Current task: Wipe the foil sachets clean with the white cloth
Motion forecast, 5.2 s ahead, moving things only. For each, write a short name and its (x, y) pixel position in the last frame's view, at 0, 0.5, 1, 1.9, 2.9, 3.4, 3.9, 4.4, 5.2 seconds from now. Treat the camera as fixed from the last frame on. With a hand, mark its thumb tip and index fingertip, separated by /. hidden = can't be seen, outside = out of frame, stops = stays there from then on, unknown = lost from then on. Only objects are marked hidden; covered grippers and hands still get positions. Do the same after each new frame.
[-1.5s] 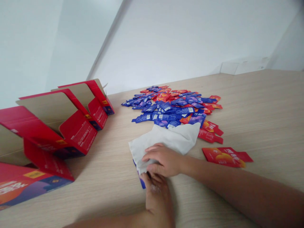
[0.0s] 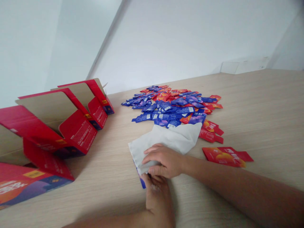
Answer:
right hand: (148, 174)/(142, 166) (147, 165)/(144, 158) (148, 177)/(141, 167) (147, 172)/(142, 163) (147, 167)/(143, 160) (147, 178)/(141, 168) (147, 165)/(144, 158) (147, 178)/(141, 167) (147, 178)/(141, 168)

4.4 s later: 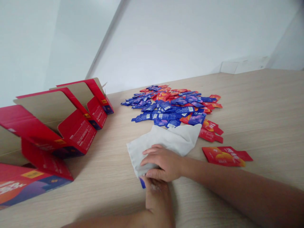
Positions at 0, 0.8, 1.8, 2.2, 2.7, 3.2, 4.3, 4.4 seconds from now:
white cloth: (162, 143) (163, 143) (162, 143) (169, 139) (162, 143) (168, 140) (165, 142) (164, 142)
right hand: (146, 178)/(140, 167) (147, 178)/(140, 168) (146, 177)/(140, 167) (147, 167)/(143, 158) (147, 180)/(140, 168) (147, 167)/(143, 159) (147, 174)/(141, 166) (147, 176)/(141, 167)

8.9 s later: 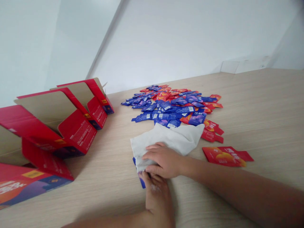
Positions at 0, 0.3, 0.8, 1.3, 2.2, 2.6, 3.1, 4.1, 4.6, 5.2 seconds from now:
right hand: (146, 171)/(142, 161) (147, 179)/(141, 168) (146, 171)/(142, 162) (147, 180)/(141, 170) (146, 170)/(142, 163) (146, 171)/(142, 162) (146, 168)/(142, 159) (146, 167)/(142, 159) (146, 173)/(141, 164) (146, 180)/(140, 168)

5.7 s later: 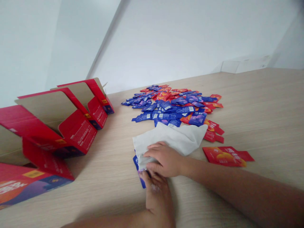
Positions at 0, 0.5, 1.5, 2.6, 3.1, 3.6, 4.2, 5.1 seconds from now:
right hand: (147, 168)/(143, 159) (146, 172)/(142, 163) (147, 170)/(144, 163) stops

